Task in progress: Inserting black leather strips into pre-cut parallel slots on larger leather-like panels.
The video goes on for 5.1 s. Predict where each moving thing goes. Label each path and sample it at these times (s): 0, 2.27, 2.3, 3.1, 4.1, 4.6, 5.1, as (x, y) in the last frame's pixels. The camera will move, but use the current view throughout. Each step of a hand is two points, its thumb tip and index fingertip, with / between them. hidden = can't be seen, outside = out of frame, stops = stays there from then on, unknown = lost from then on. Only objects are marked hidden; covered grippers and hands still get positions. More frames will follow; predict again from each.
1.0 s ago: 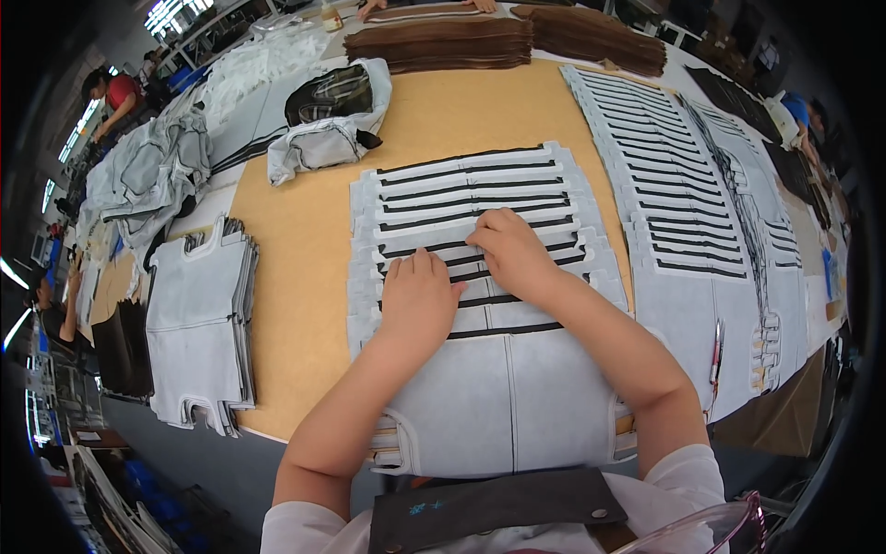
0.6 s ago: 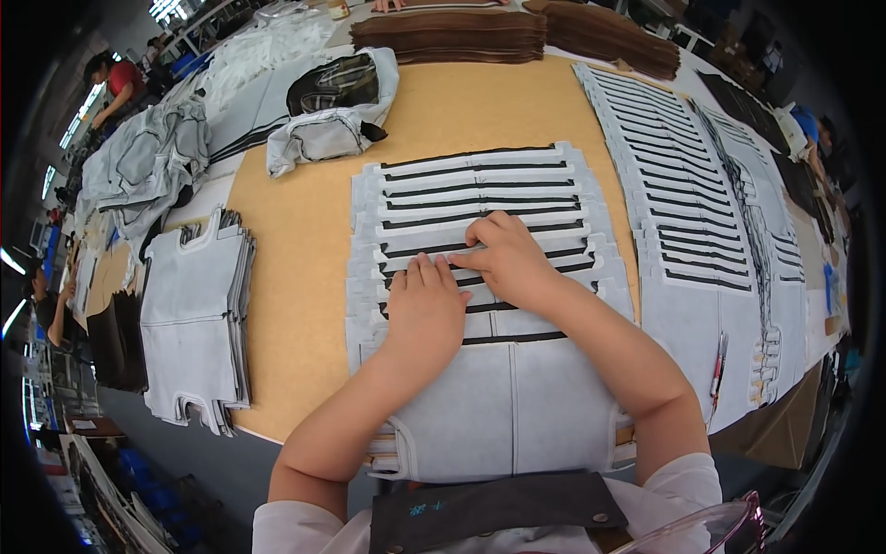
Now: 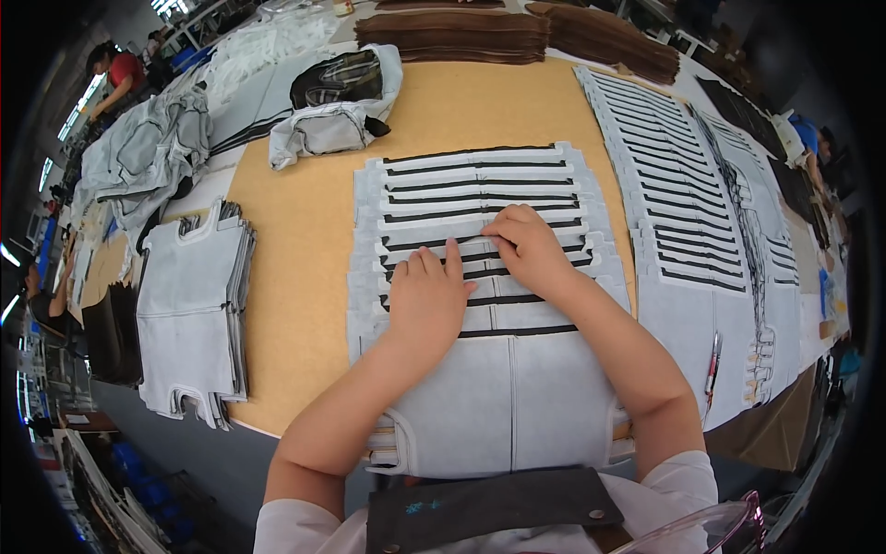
black leather strip: (483, 211) (483, 211) (483, 211) (483, 211) (483, 211) (483, 211) (487, 241)
left hand: (464, 287)/(449, 246) (518, 259)/(546, 235) (518, 260)/(547, 235) (507, 259)/(544, 238) (482, 277)/(494, 246) (437, 327)/(437, 280) (428, 313)/(412, 265)
right hand: (498, 245)/(482, 234) (582, 252)/(569, 233) (583, 249)/(572, 229) (597, 265)/(579, 239) (535, 295)/(541, 247) (520, 289)/(500, 256) (469, 237)/(481, 216)

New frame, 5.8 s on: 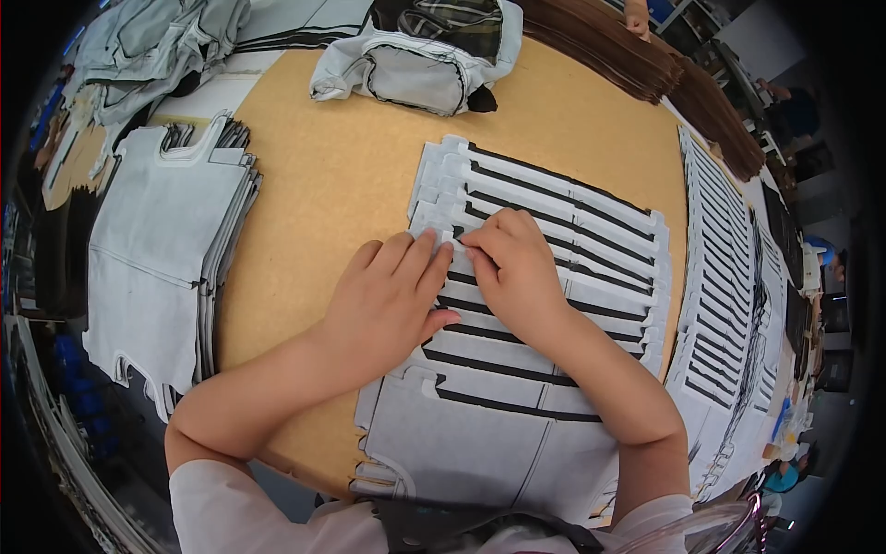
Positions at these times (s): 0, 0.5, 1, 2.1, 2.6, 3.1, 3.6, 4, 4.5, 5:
left hand: (445, 320)/(447, 250) (447, 316)/(446, 249) (473, 318)/(468, 239) (480, 312)/(490, 252) (480, 293)/(500, 261) (533, 294)/(552, 271) (536, 292)/(555, 273) (558, 295)/(568, 283) (563, 296)/(580, 274) (587, 300)/(607, 293)
right hand: (473, 257)/(468, 246) (474, 271)/(458, 253) (516, 270)/(502, 246) (556, 288)/(537, 267) (551, 290)/(541, 268) (569, 301)/(557, 285) (585, 301)/(581, 284) (593, 312)/(585, 292) (632, 316)/(627, 303) (626, 340)/(629, 317)

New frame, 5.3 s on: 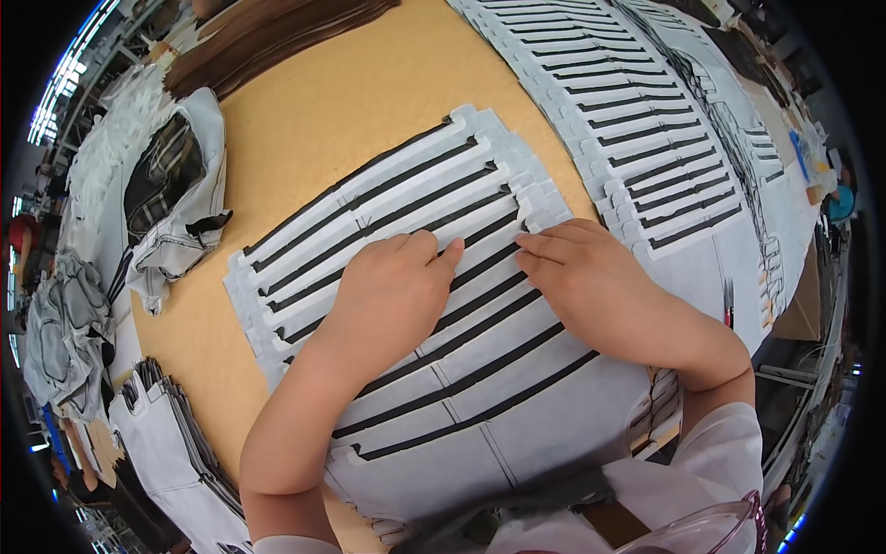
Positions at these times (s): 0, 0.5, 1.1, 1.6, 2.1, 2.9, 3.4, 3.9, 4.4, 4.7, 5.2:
left hand: (446, 272)/(460, 252) (442, 272)/(458, 251) (439, 274)/(456, 255) (399, 337)/(410, 295) (332, 374)/(286, 335) (332, 362)/(285, 319) (288, 349)/(283, 317) (271, 345)/(273, 301) (280, 355)/(275, 312) (292, 347)/(301, 286) (344, 307)/(331, 270)
right hand: (556, 286)/(530, 258) (522, 285)/(525, 259) (499, 307)/(513, 268) (492, 318)/(501, 280) (405, 266)/(413, 213) (309, 301)/(303, 293) (323, 314)/(309, 313) (317, 323)/(302, 316) (340, 314)/(323, 312) (364, 295)/(346, 297) (396, 279)/(382, 284)

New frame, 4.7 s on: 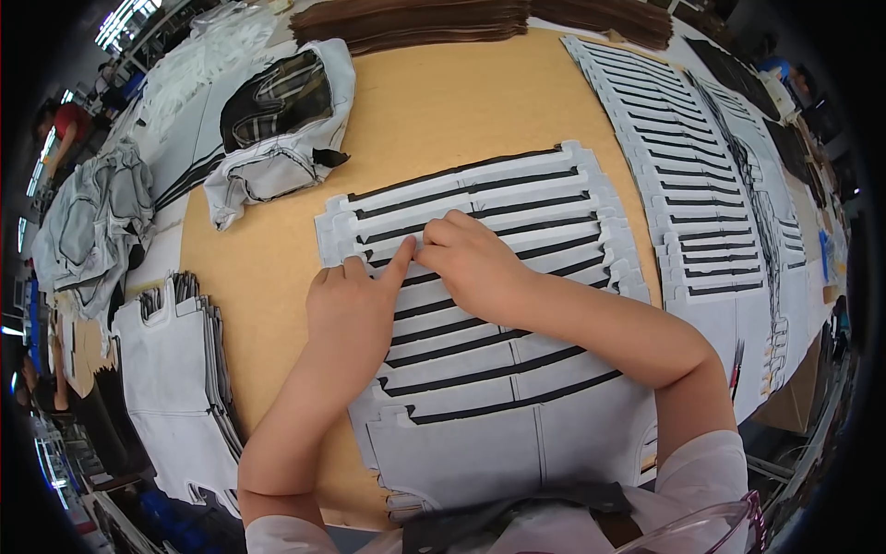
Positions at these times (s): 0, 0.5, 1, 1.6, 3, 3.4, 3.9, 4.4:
black leather strip: (478, 240) (479, 241) (485, 241) (490, 237) (509, 232) (506, 234) (497, 235) (495, 236)
left hand: (363, 300)/(394, 245) (430, 276)/(430, 239) (446, 281)/(443, 247) (469, 265)/(490, 243) (536, 255)/(554, 234) (537, 256)/(556, 231) (529, 258)/(547, 236) (548, 255)/(566, 229)
right hand: (448, 272)/(431, 269) (482, 265)/(469, 265) (512, 251)/(491, 239) (521, 255)/(505, 242) (597, 239)/(587, 224) (600, 233)/(591, 223) (612, 230)/(602, 220) (612, 226)/(607, 224)

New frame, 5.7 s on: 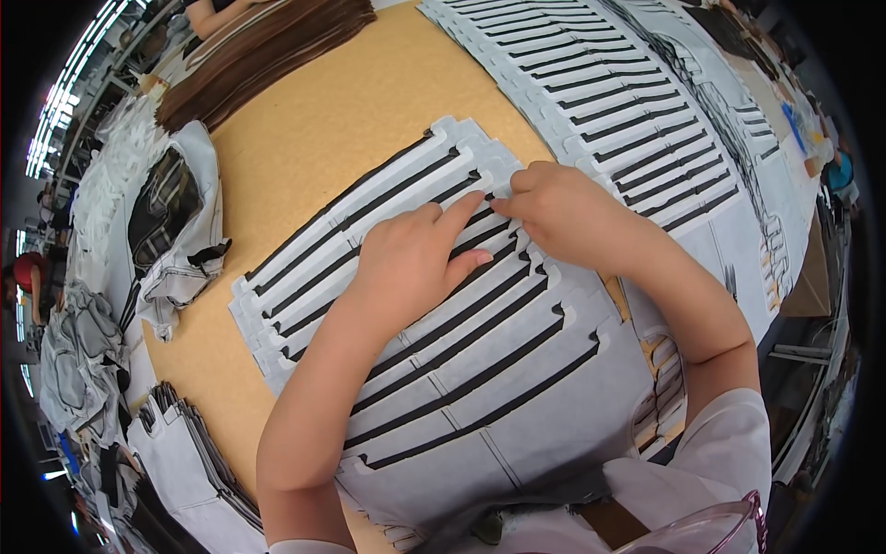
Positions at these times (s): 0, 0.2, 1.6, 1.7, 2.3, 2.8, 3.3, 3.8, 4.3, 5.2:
left hand: (484, 253)/(480, 198) (487, 258)/(487, 202) (335, 356)/(292, 325) (336, 354)/(296, 322) (321, 355)/(284, 328) (314, 354)/(287, 325) (297, 331)/(274, 301) (332, 324)/(298, 296) (346, 325)/(302, 292) (370, 296)/(350, 260)
right hand: (527, 216)/(497, 206) (533, 223)/(503, 213) (332, 295)/(338, 267) (317, 297)/(310, 283) (308, 300)/(297, 293) (318, 305)/(301, 310) (324, 305)/(308, 305) (356, 284)/(331, 289) (379, 261)/(361, 268) (407, 257)/(379, 256)

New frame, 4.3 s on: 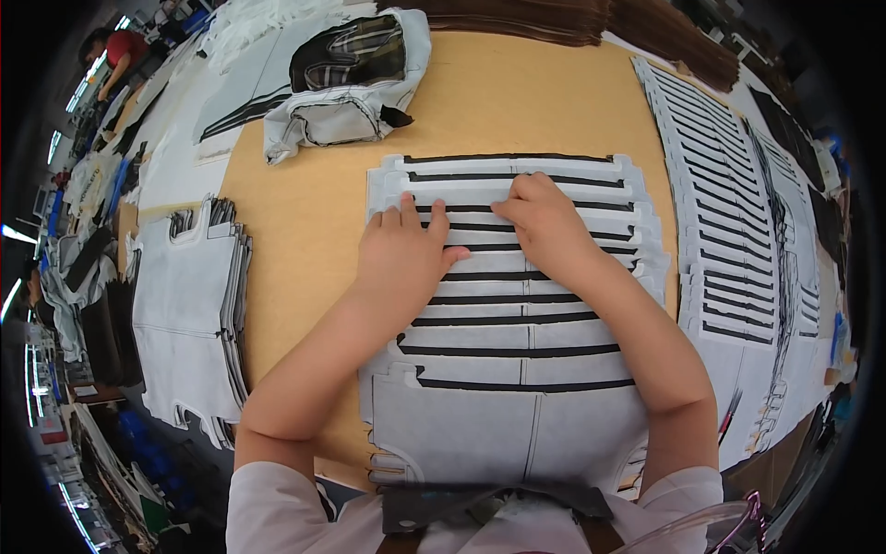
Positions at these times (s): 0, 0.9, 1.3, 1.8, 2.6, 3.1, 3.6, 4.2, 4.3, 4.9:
left hand: (457, 253)/(438, 204) (499, 243)/(501, 205) (508, 236)/(522, 211) (530, 228)/(534, 212) (563, 232)/(575, 209) (578, 228)/(595, 212) (565, 235)/(577, 217) (437, 277)/(432, 213) (432, 258)/(411, 199) (427, 244)/(406, 194)
right hand: (520, 222)/(503, 217) (541, 233)/(524, 217) (554, 229)/(537, 215) (576, 230)/(559, 217) (616, 232)/(605, 226) (621, 246)/(609, 234) (628, 238)/(617, 226) (568, 243)/(551, 217) (549, 207)/(542, 182) (433, 193)/(423, 182)

